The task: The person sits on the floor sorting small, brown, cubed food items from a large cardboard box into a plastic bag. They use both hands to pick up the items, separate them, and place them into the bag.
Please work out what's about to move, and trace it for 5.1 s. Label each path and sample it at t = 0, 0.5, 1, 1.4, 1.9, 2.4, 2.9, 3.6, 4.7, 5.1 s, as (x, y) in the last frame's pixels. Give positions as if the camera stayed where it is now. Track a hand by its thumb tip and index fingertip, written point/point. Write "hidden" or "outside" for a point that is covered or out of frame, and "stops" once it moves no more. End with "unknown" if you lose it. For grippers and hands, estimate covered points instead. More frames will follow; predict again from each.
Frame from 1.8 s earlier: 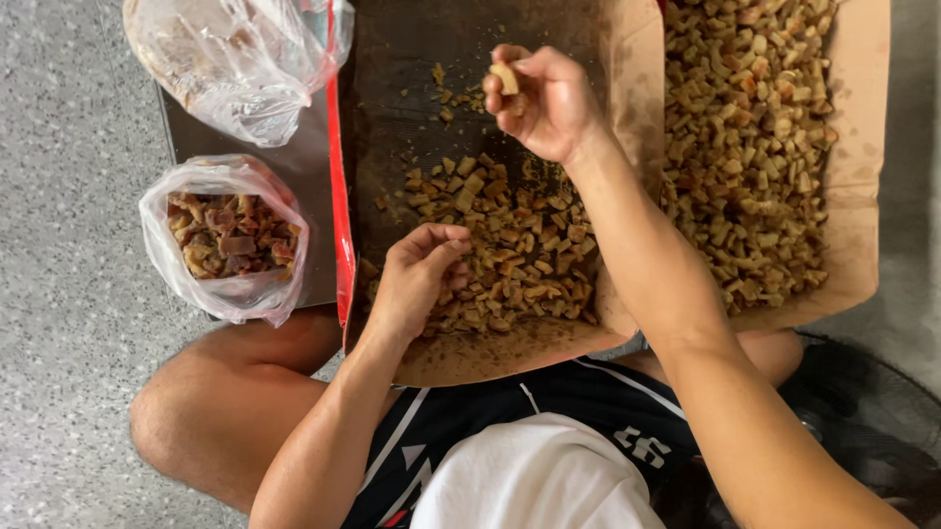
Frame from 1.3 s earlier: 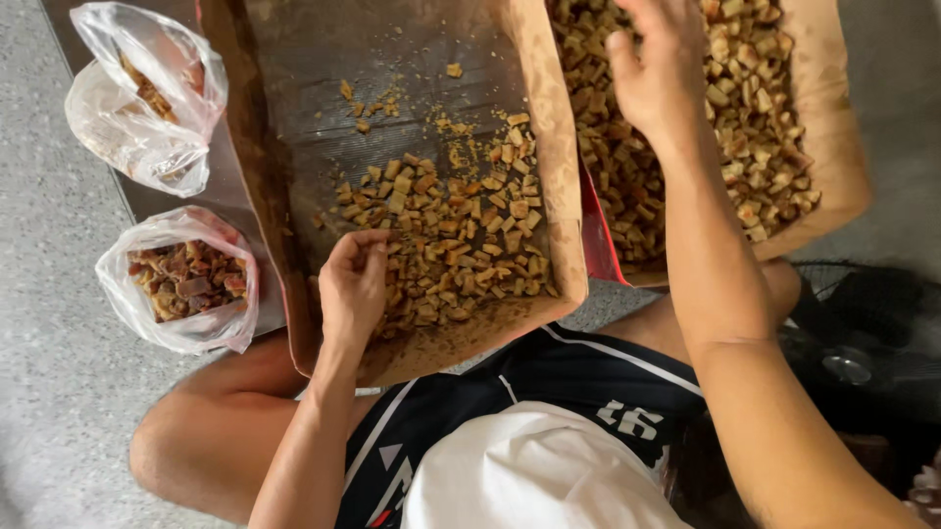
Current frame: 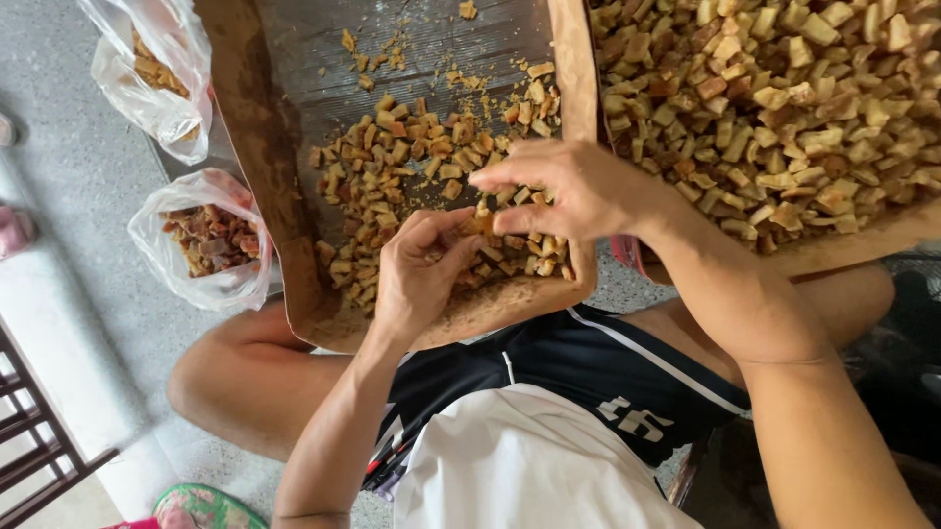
orange-brown food cube: (478, 225) (478, 206) hidden hidden hidden hidden hidden hidden hidden hidden
left hand: (476, 243)/(470, 217) (480, 223)/(458, 174) (521, 275)/(534, 261) (468, 233)/(498, 208) (483, 231)/(511, 200) (504, 217)/(503, 193) (492, 231)/(466, 186) (500, 247)/(484, 219) (492, 177)/(494, 139) (462, 202)/(458, 183)

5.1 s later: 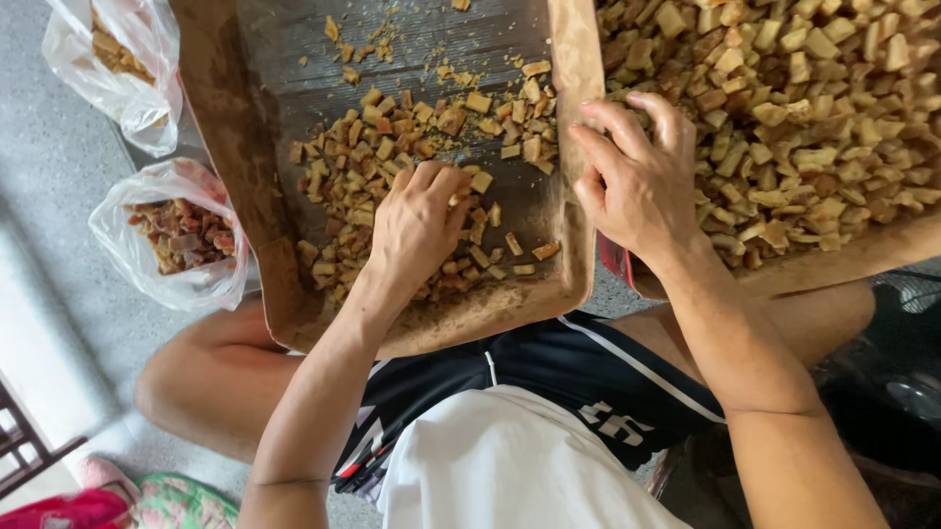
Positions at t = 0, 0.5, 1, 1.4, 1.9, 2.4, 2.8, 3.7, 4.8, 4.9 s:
handful of golden-brown food cubes: hidden (392, 205) (383, 197) (392, 199) (405, 201) (417, 204) (423, 212) (439, 232) hidden hidden
left hand: (463, 199)/(459, 179) (400, 176)/(412, 175) (387, 193)/(387, 180) (453, 202)/(433, 197) (441, 167)/(441, 159) (416, 171)/(438, 177) (465, 179)/(459, 172) (407, 187)/(442, 178) (357, 283)/(339, 247) (360, 268)/(342, 239)
right hand: (592, 165)/(582, 133) (594, 162)/(582, 138) (594, 160)/(581, 139) (596, 160)/(580, 140) (597, 160)/(582, 141) (594, 162)/(579, 144) (496, 166)/(491, 160) (460, 198)/(452, 189) (427, 289)/(383, 300) (439, 258)/(383, 272)

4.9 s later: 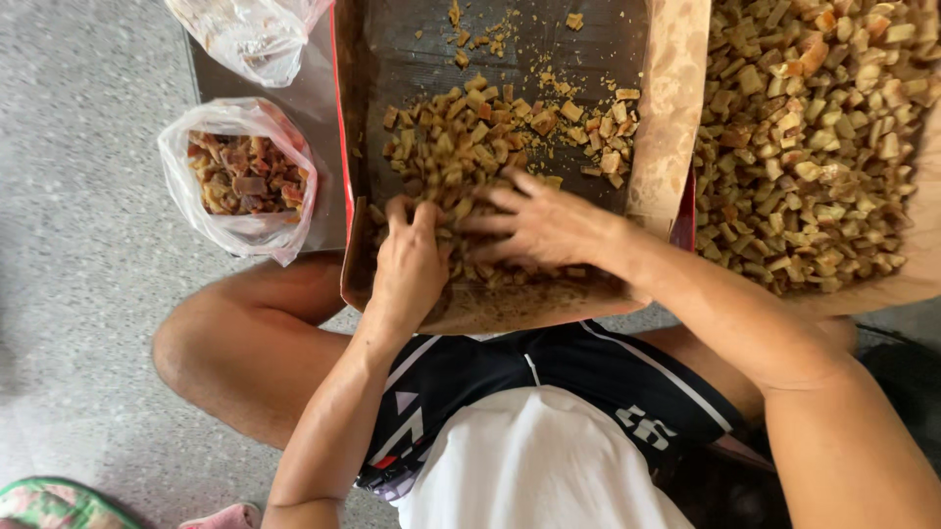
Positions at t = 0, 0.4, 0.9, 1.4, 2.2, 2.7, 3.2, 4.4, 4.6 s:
handful of golden-brown food cubes: hidden (438, 206) (422, 209) (411, 222) (423, 238) (424, 232) (423, 232) (426, 218) (487, 239)
left hand: (441, 249)/(433, 217) (416, 192)/(446, 187) (393, 200)/(430, 182) (380, 199)/(413, 204) (414, 205)/(439, 189) (414, 200)/(434, 191) (413, 201)/(434, 192) (412, 205)/(439, 181) (453, 237)/(486, 191)
right hand: (517, 251)/(464, 256) (558, 227)/(546, 206) (509, 247)/(499, 233) (507, 183)/(500, 165) (582, 155)/(552, 128) (518, 178)/(524, 150) (541, 158)/(543, 162) (496, 211)/(488, 204) (497, 201)/(473, 208)

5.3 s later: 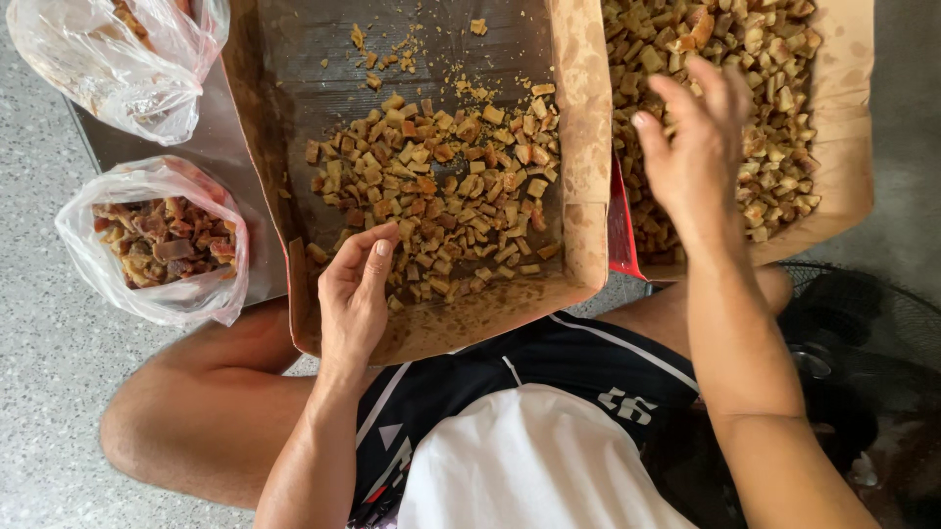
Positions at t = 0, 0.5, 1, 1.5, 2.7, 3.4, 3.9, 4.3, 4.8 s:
handful of golden-brown food cubes: hidden hidden (453, 193) hidden hidden (433, 221) (477, 200) hidden hidden
left hand: (384, 242)/(393, 227) (358, 237)/(378, 232) (375, 238)/(391, 227) (388, 254)/(396, 232) (331, 231)/(364, 227) (314, 229)/(368, 203) (308, 251)/(363, 210) (309, 235)/(355, 216) (311, 236)/(351, 220)
right hand: (636, 114)/(646, 89) (474, 139)/(470, 112) (459, 200)/(448, 184) (454, 251)/(450, 230) (452, 221)/(422, 218) (451, 193)/(429, 207) (496, 179)/(479, 191) (674, 100)/(679, 84) (549, 214)/(543, 199)

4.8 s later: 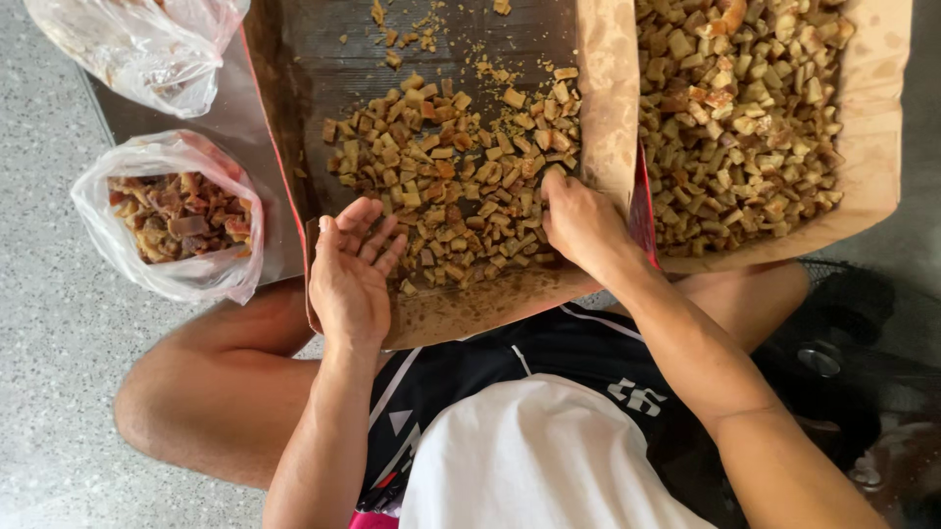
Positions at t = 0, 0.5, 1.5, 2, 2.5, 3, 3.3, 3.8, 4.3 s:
handful of golden-brown food cubes: hidden hidden hidden hidden hidden (451, 167) (477, 177) hidden hidden
left hand: (323, 222)/(364, 207) (327, 224)/(367, 210) (351, 227)/(375, 217) (352, 228)/(380, 220) (351, 230)/(378, 220) (349, 230)/(379, 222) (347, 231)/(378, 224) (363, 234)/(391, 230) (441, 285)/(432, 283)
right hand: (563, 206)/(556, 190) (474, 177)/(477, 172) (434, 190)/(419, 188) (502, 138)/(486, 140) (397, 167)/(397, 145) (468, 143)/(432, 151) (502, 143)/(482, 152) (675, 91)/(673, 56) (564, 35)/(554, 11)

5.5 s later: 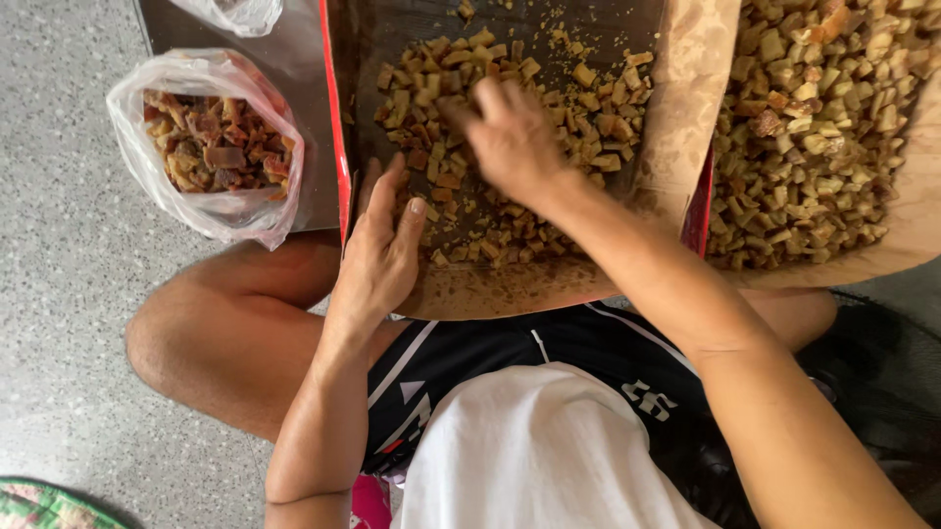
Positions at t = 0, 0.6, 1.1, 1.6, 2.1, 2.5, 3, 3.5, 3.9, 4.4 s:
handful of golden-brown food cubes: hidden hidden (478, 107) (499, 120) (522, 134) (519, 155) hidden hidden hidden (590, 210)
left hand: (416, 199)/(394, 154) (459, 247)/(463, 230) (418, 207)/(428, 176) (423, 207)/(433, 181) (426, 207)/(436, 184) (424, 205)/(433, 182) (424, 224)/(430, 221) (449, 220)/(439, 210) (441, 242)/(450, 213) (451, 226)/(459, 212)
right hand: (472, 123)/(456, 114) (525, 153)/(512, 158) (488, 108)/(490, 114) (504, 165)/(492, 151) (526, 132)/(511, 117) (492, 125)/(506, 142) (469, 174)/(461, 158) (485, 182)/(479, 180) (528, 219)/(517, 191) (583, 205)/(577, 198)

